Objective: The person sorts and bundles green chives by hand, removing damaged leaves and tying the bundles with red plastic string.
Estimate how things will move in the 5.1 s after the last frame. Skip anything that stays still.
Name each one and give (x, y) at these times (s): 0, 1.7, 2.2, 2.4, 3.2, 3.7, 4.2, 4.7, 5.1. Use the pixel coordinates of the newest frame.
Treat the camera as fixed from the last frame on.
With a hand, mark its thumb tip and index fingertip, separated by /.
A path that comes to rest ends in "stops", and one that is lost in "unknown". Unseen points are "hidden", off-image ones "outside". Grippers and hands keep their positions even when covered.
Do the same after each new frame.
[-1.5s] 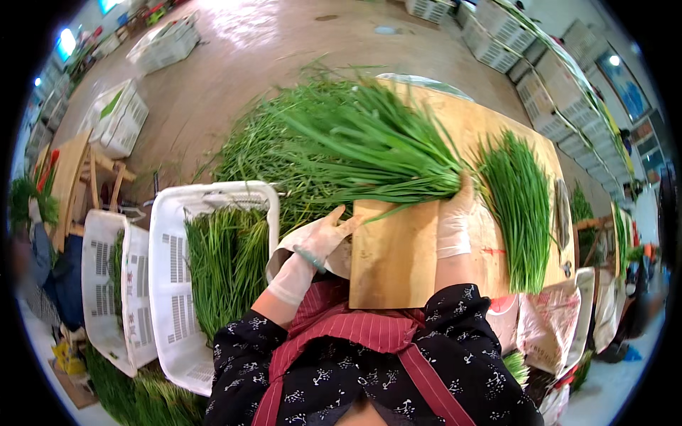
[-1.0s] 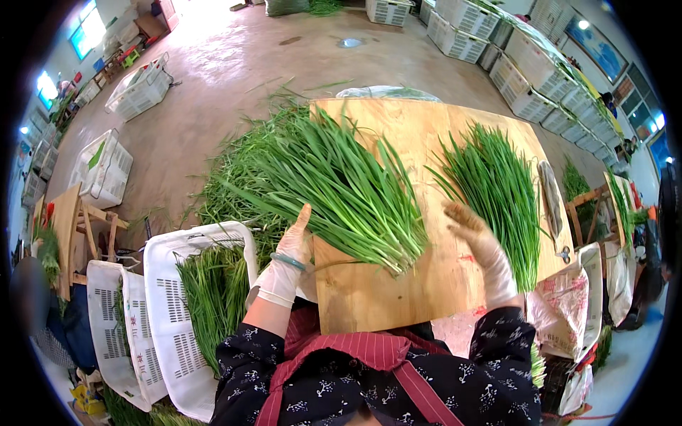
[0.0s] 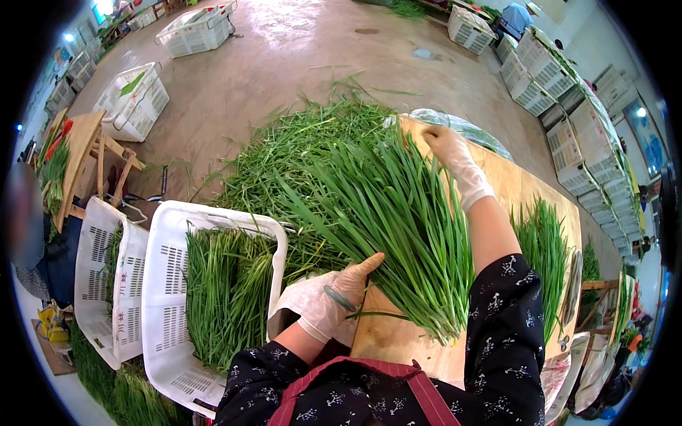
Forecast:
large bunch of green chives: (392, 229) (380, 225) (396, 245) (398, 253) (527, 265) (555, 270) (510, 213) (290, 169) (239, 174)
left hand: (378, 254)/(389, 252) (377, 264)/(387, 254) (379, 234)/(387, 236) (406, 242)/(406, 226) (538, 304)/(549, 226) (587, 284)/(597, 241) (574, 230)/(575, 203) (224, 12)/(248, 0) (152, 49)/(174, 41)
right hand: (422, 135)/(424, 135) (415, 119)/(406, 121) (403, 240)/(411, 222) (395, 272)/(402, 227) (505, 294)/(528, 218) (525, 308)/(584, 217) (433, 302)/(454, 217) (387, 315)/(389, 295) (484, 189)/(462, 158)

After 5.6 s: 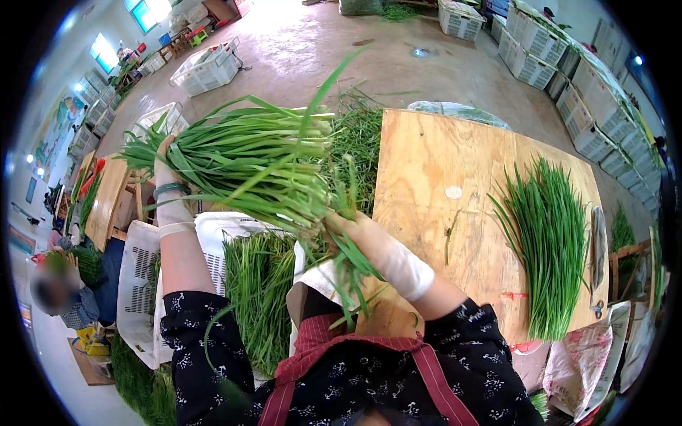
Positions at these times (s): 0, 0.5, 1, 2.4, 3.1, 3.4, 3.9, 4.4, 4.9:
large bunch of green chives: (240, 160) (219, 155) (235, 189) (200, 205) (191, 202) (207, 200) (224, 214) (236, 223) (197, 227)
left hand: (168, 138)/(178, 131) (157, 140)/(169, 130) (164, 184)/(172, 168) (121, 177)/(125, 167) (105, 187)/(106, 176) (112, 179)/(114, 168) (141, 217)/(145, 201) (137, 235)/(136, 209) (123, 259)/(118, 232)
right hand: (334, 208)/(322, 211) (315, 142)/(315, 140) (309, 251)/(288, 239) (375, 214)/(366, 194) (359, 190)/(351, 177) (316, 188)/(299, 169) (307, 192)/(298, 185) (373, 185)/(359, 180) (466, 116)/(456, 106)

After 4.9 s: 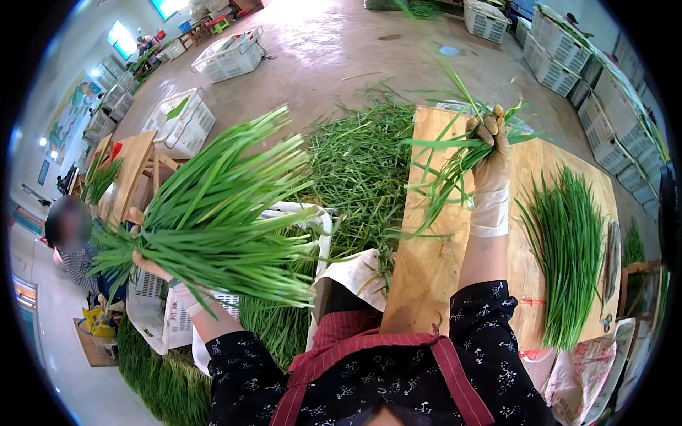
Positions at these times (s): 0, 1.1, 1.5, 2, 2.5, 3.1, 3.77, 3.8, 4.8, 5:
large bunch of green chives: (218, 218) (225, 220) (233, 219) (222, 223) (227, 230) (214, 240) (221, 245) stops
left hand: (137, 249)/(133, 221) (138, 249)/(131, 226) (143, 242)/(136, 213) (139, 260)/(129, 234) (142, 258)/(133, 229) (138, 273)/(129, 249) (141, 275)/(131, 244) (142, 274)/(132, 242) (142, 275)/(135, 244) (143, 276)/(135, 248)
right hand: (500, 120)/(490, 109) (317, 171)/(304, 170) (284, 219)/(266, 208) (435, 164)/(408, 156) (332, 180)/(327, 177) (363, 143)/(364, 129) (317, 160)/(311, 137) (309, 168)/(302, 146) (296, 148)/(291, 148) (355, 113)/(346, 111)

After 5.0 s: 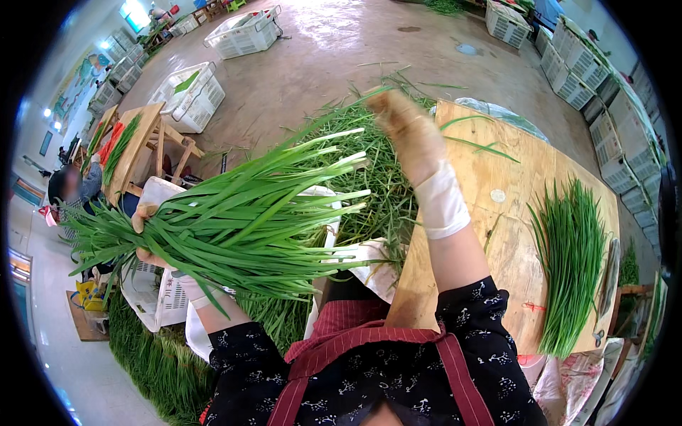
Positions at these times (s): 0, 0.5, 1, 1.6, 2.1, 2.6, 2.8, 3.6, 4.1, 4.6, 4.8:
large bunch of green chives: (234, 224) (230, 223) (228, 223) (233, 225) (236, 225) (243, 212) (239, 210) (234, 194) (249, 191) stops
left hand: (142, 251)/(135, 220) (145, 252)/(139, 227) (146, 252)/(137, 212) (145, 250)/(140, 225) (141, 252)/(132, 226) (143, 230)/(142, 209) (140, 231)/(135, 211) (145, 214)/(144, 198) (149, 209)/(148, 191) (150, 212)/(151, 194) (156, 204)/(156, 191)
right hand: (393, 96)/(381, 93) (330, 157)/(331, 156) (327, 156)/(322, 146) (330, 169)/(325, 151) (412, 125)/(417, 117) (337, 134)/(325, 135) (404, 112)/(397, 109) (387, 196)/(367, 192) (321, 222)/(312, 214) (381, 203)/(368, 225) (429, 202)/(418, 220)

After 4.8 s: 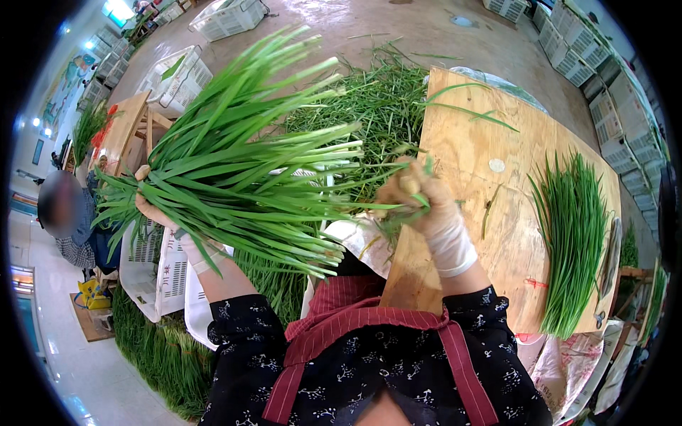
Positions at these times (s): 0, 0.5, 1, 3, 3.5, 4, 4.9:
large bunch of green chives: (240, 168) (232, 158) (231, 166) (257, 118) (257, 149) (260, 167) (269, 174)
left hand: (142, 189)/(142, 176) (142, 187)/(144, 174) (145, 192)/(146, 174) (258, 81)/(264, 76) (175, 143)/(188, 132) (179, 192)/(190, 181) (185, 205)/(196, 189)
right hand: (423, 168)/(412, 188) (342, 178)/(332, 158) (400, 177)/(369, 155) (272, 133)/(263, 97) (410, 101)/(412, 96) (435, 213)/(417, 225) (401, 111)/(413, 100)

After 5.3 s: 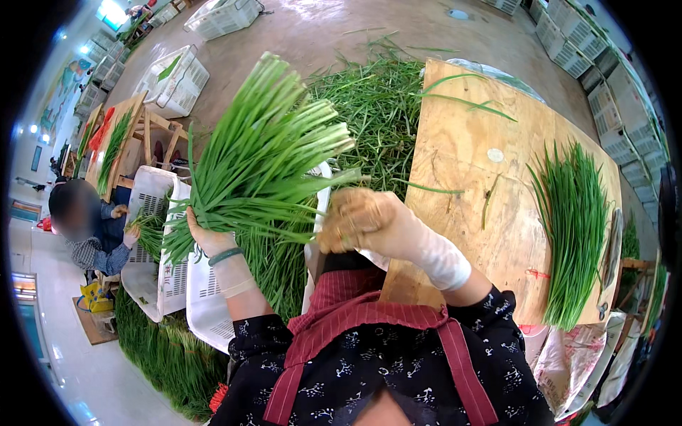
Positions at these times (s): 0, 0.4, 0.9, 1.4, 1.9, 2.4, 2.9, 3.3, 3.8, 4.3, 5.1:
large bunch of green chives: (256, 165) (250, 166) (255, 156) (260, 151) (262, 154) (259, 158) (248, 169) (247, 164) (263, 150) (262, 158) (258, 177)
left hand: (186, 209)/(197, 194) (190, 214)/(199, 199) (197, 206)/(205, 192) (201, 205)/(208, 188) (203, 208)/(211, 191) (205, 214)/(215, 196) (207, 215)/(217, 196) (204, 215)/(215, 201) (208, 202)/(217, 185) (201, 212)/(214, 188) (179, 197)/(192, 170)
right hand: (331, 245)/(327, 238) (352, 116)/(356, 102) (405, 98)/(399, 107) (294, 264)/(286, 228) (320, 186)/(330, 178) (358, 217)/(347, 214) (389, 140)/(366, 145) (323, 129)/(318, 137) (387, 136)/(376, 149) (305, 267)/(298, 264) (322, 87)/(308, 81)

